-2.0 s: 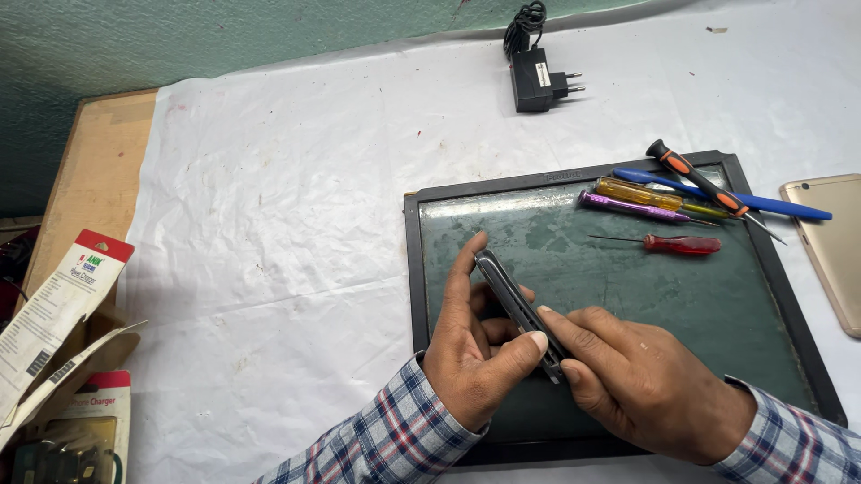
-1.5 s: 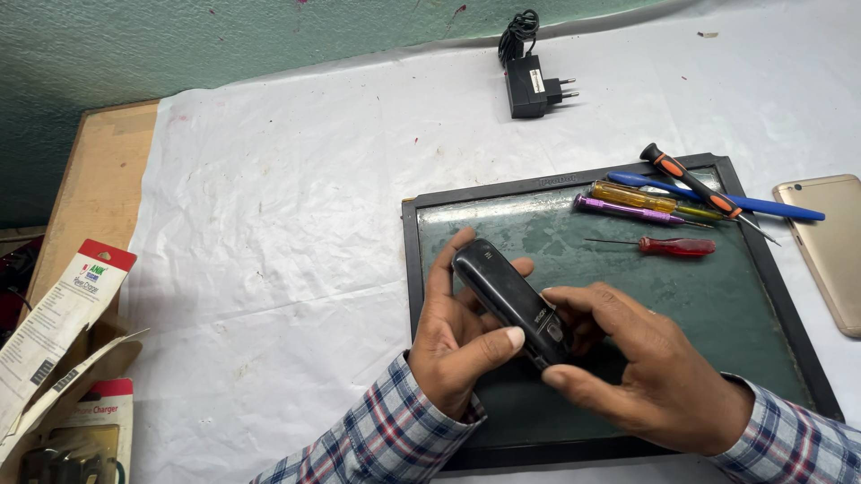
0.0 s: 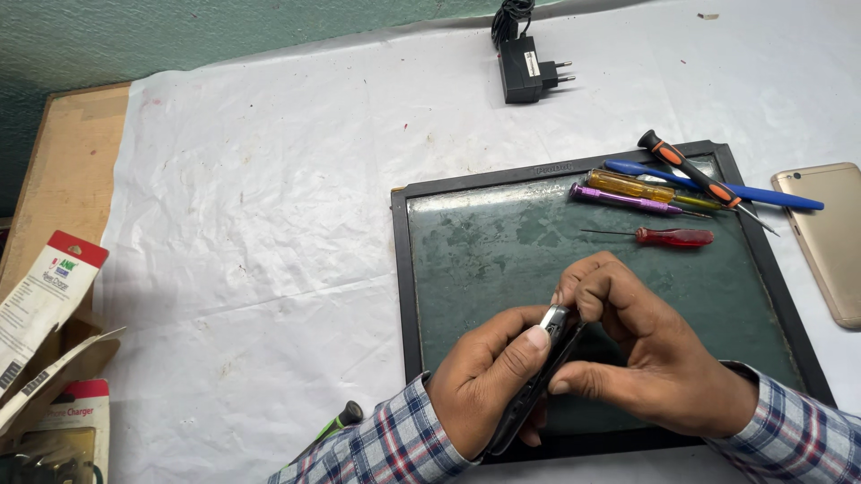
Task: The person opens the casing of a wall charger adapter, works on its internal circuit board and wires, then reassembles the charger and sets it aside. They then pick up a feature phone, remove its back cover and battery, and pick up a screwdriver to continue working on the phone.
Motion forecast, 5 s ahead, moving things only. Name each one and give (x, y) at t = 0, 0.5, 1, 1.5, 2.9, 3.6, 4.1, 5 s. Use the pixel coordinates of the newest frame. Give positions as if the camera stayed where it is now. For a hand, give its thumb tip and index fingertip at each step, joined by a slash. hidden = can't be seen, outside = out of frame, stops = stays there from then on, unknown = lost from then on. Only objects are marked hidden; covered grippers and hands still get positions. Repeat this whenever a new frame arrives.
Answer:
black feature phone: (530, 380) (534, 375) (535, 370) (532, 357) (568, 302) (543, 319) (547, 323) (515, 301)
black phone back cover: (538, 382) (540, 376) (543, 371) (539, 358) (576, 300) (547, 316) (550, 320) (520, 297)
left hand: (538, 328)/(568, 326) (543, 325)/(572, 321) (531, 316)/(575, 315) (518, 303)/(563, 295) (567, 380)/(570, 305) (536, 357)/(502, 240) (522, 326)/(507, 259) (493, 283)/(470, 233)
right hand: (558, 383)/(580, 326) (569, 373)/(574, 317) (575, 357)/(572, 319) (583, 331)/(572, 300) (597, 275)/(560, 264) (566, 387)/(543, 285) (560, 382)/(539, 296) (586, 328)/(535, 294)

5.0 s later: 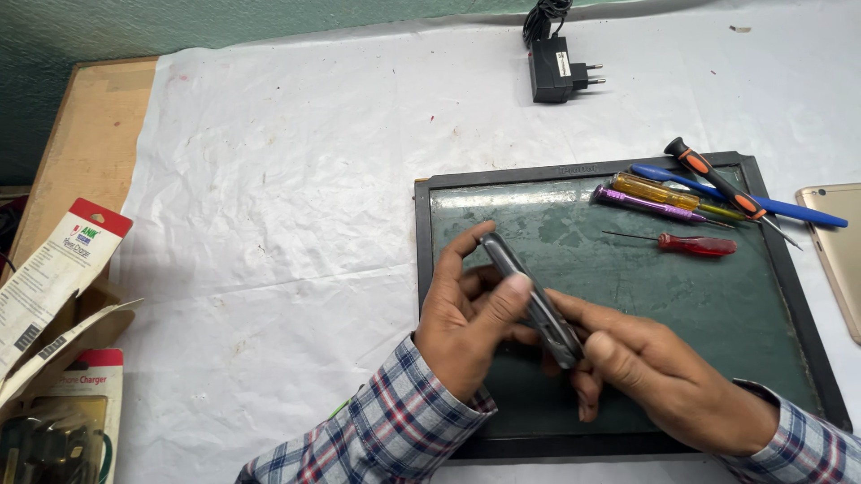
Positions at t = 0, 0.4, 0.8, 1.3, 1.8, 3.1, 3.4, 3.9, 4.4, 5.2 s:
black feature phone: (530, 301) (506, 307) (523, 320) (521, 318) (524, 329) (536, 313) (538, 313) (530, 310) (537, 318) (521, 307)
black phone back cover: (535, 297) (505, 304) (516, 316) (520, 319) (524, 327) (545, 308) (546, 308) (541, 304) (552, 315) (525, 305)
left hand: (511, 281)/(489, 230) (483, 268)/(516, 248) (500, 294)/(518, 259) (519, 310)/(513, 285) (531, 335)/(518, 298) (548, 321)/(532, 275) (551, 316)/(532, 271) (538, 306)/(529, 265) (523, 310)/(528, 256) (494, 282)/(531, 258)
right hand: (601, 332)/(549, 296) (583, 350)/(552, 323) (565, 415)/(569, 401) (570, 376)/(565, 351) (557, 369)/(552, 350) (562, 364)/(558, 336) (564, 354)/(557, 334) (555, 360)/(552, 332) (550, 406)/(561, 280) (571, 355)/(565, 267)

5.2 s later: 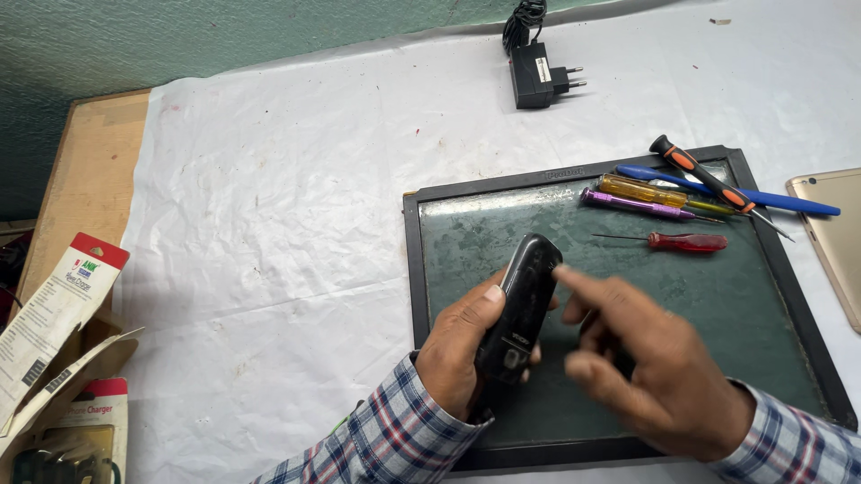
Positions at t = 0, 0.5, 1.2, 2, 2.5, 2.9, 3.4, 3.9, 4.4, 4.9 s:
black feature phone: (518, 312) (534, 302) (534, 324) (515, 332) (507, 317) (519, 317) (526, 302) (548, 322) (544, 343) (554, 331)
black phone back cover: (519, 312) (534, 303) (544, 295) (541, 279) (555, 248) (529, 187) (507, 160) stops
left hand: (489, 290)/(527, 262) (492, 302)/(517, 262) (529, 309)/(532, 303) (496, 298)/(513, 283) (501, 305)/(500, 277) (486, 303)/(508, 263) (477, 280)/(512, 265) (528, 351)/(507, 264) (530, 375)/(515, 297) (532, 352)/(519, 304)
right hand: (570, 359)/(560, 270) (594, 305)/(567, 291) (580, 323)/(551, 325) (609, 307)/(594, 352) (618, 266)/(590, 278) (568, 212)/(555, 211) (541, 376)/(550, 280) (583, 378)/(571, 294) (583, 406)/(575, 313) (600, 362)/(576, 318)

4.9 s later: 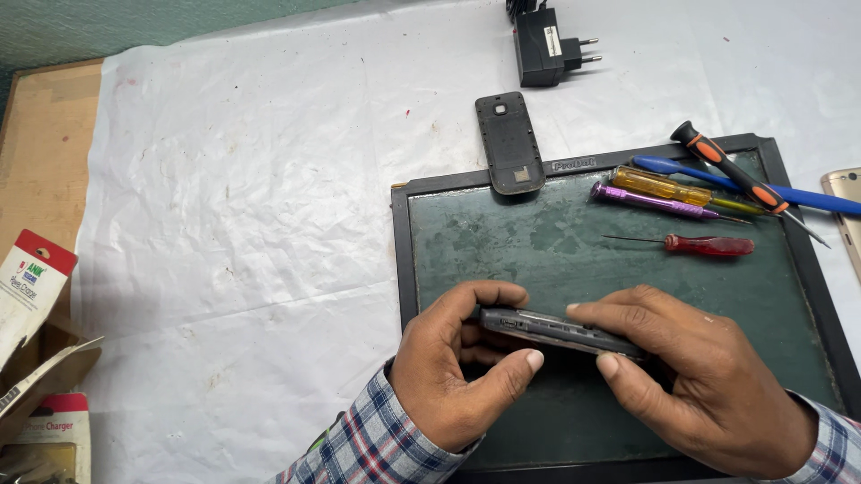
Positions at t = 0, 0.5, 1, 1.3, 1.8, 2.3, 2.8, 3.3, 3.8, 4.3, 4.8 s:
black feature phone: (558, 333) (567, 349) (560, 362) (562, 349) (549, 333) stops
orange and black screwdriver: (740, 177) (740, 177) (740, 177) (740, 177) (740, 177) (740, 177) (740, 177) (744, 173) (751, 165) outside (697, 304)
left hand: (533, 357)/(519, 301) (544, 360)/(548, 326) (553, 371)/(550, 349) (555, 361)/(548, 339) (535, 378)/(536, 327) (521, 371)/(511, 283) (521, 371)/(512, 277) (517, 374)/(507, 279) (514, 375)/(506, 281) (519, 371)/(512, 279) (526, 370)/(516, 275)
right hand: (605, 363)/(580, 315) (586, 382)/(577, 324) (579, 390)/(573, 344) (579, 379)/(575, 335) (588, 367)/(581, 317) (763, 199)/(764, 173) (828, 167)/(825, 147) (789, 186)/(794, 165) (764, 194)/(774, 174) (792, 208)/(786, 187) (659, 322)/(662, 291)

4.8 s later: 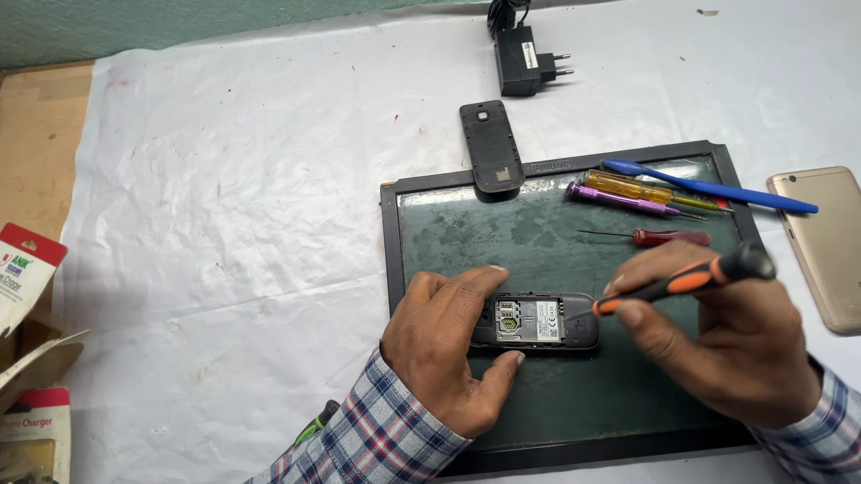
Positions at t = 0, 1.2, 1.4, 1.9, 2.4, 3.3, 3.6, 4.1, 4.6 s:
orange and black screwdriver: (659, 289) (575, 334) (566, 312) (561, 322) (558, 319) hidden hidden (546, 324) hidden
left hand: (508, 363)/(497, 272) (516, 352)/(504, 270) (512, 349)/(522, 279) (549, 340)/(549, 327) (550, 340)/(566, 294) (558, 336)/(567, 323) (569, 346)/(558, 313) (574, 335)/(548, 307) (513, 340)/(541, 304)
right hand: (629, 313)/(630, 284) (576, 357)/(553, 339) (579, 351)/(558, 302) (573, 357)/(572, 272) (582, 306)/(637, 288) (576, 329)/(605, 305) (642, 344)/(557, 300) (565, 371)/(550, 299) (631, 357)/(551, 322)

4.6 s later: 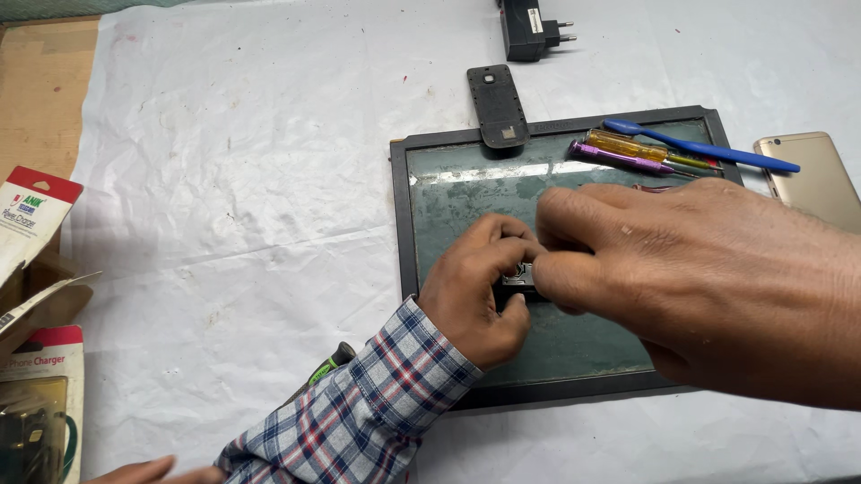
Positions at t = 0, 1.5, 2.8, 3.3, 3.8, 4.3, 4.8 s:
black feature phone: (525, 277) (545, 262) hidden (562, 260) (549, 269) stops
orange and black screwdriver: hidden (576, 169) (531, 189) stops
green and black screwdriver: (313, 379) (313, 379) (237, 347) (319, 257) (661, 231) (620, 287) (621, 285)
left hand: (515, 298)/(542, 263) (546, 284)/(543, 279) (568, 299)/(567, 277) (552, 305)/(568, 268) (536, 309)/(547, 276) stops
right hand: (629, 306)/(553, 275) (610, 128)/(613, 121) (307, 299)/(285, 280) (401, 236)/(381, 211) (710, 226)/(715, 176) (666, 301)/(683, 240) (668, 297)/(686, 235)

